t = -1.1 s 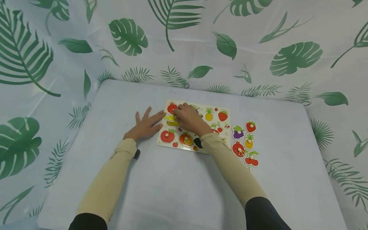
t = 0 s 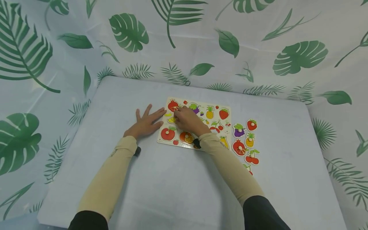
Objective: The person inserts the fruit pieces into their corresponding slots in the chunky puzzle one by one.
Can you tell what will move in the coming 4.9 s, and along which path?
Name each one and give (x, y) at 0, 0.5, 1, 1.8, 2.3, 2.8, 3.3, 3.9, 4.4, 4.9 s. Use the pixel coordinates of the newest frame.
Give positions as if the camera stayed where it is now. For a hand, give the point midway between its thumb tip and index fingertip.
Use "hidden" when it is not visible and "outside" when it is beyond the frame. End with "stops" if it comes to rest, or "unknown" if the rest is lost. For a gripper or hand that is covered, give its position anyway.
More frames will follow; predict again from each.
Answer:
red and white lychee puzzle piece: (249, 170) (249, 170) (249, 170) (249, 170) (249, 170) (248, 173) (249, 162) (238, 142) (229, 129) (220, 127)
right hand: (181, 119) (181, 120) (197, 120) (250, 150) (251, 170) (251, 174) (251, 161) (242, 141) (233, 128) (225, 127)

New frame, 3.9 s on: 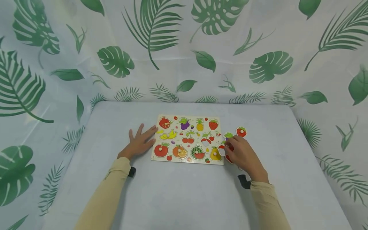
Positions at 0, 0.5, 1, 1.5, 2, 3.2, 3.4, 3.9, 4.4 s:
red and white lychee puzzle piece: (224, 149) (215, 137) (208, 137) (205, 139) (205, 139) (207, 137) stops
right hand: (231, 148) (221, 136) (214, 135) (213, 137) (212, 137) (224, 133) (231, 137) (245, 148) (248, 158)

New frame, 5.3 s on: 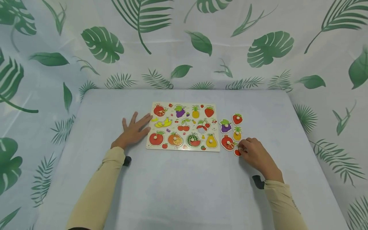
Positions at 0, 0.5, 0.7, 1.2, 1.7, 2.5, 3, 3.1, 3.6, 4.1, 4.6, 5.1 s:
red cherries puzzle piece: (240, 151) (241, 150) (239, 147) (230, 140) (215, 134) (185, 125) stops
right hand: (244, 149) (246, 148) (246, 146) (236, 139) (221, 133) (191, 123) (187, 124) (187, 124) (187, 125) (187, 125) (190, 122) (206, 123)

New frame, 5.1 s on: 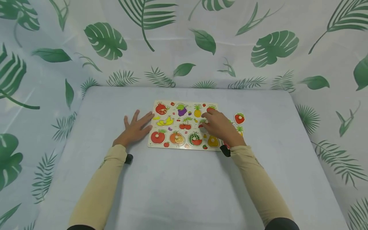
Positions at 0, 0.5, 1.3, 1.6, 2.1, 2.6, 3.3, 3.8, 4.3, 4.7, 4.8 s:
red pomegranate puzzle piece: (228, 145) (228, 145) (228, 145) (228, 141) (228, 141) (226, 136) (205, 123) (182, 116) (166, 108) (159, 108) (158, 108)
right hand: (208, 122) (226, 131) (237, 144) (234, 144) (235, 143) (233, 138) (212, 124) (190, 117) (174, 108) (166, 107) (166, 107)

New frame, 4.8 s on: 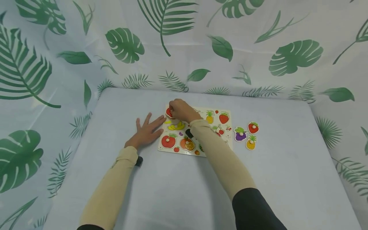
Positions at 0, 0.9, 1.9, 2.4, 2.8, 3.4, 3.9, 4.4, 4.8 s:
right hand: (178, 111) (179, 112) (178, 113) (178, 113) (180, 110) (203, 113) (233, 120) (257, 133) (258, 141)

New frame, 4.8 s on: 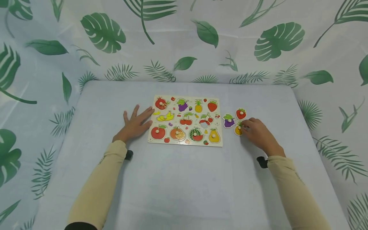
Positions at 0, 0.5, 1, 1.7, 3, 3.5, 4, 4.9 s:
yellow pineapple puzzle piece: (239, 129) (239, 129) (240, 128) (228, 117) (198, 106) stops
right hand: (246, 128) (244, 129) (246, 128) (234, 118) (202, 105) (203, 106) (202, 106) (206, 102)

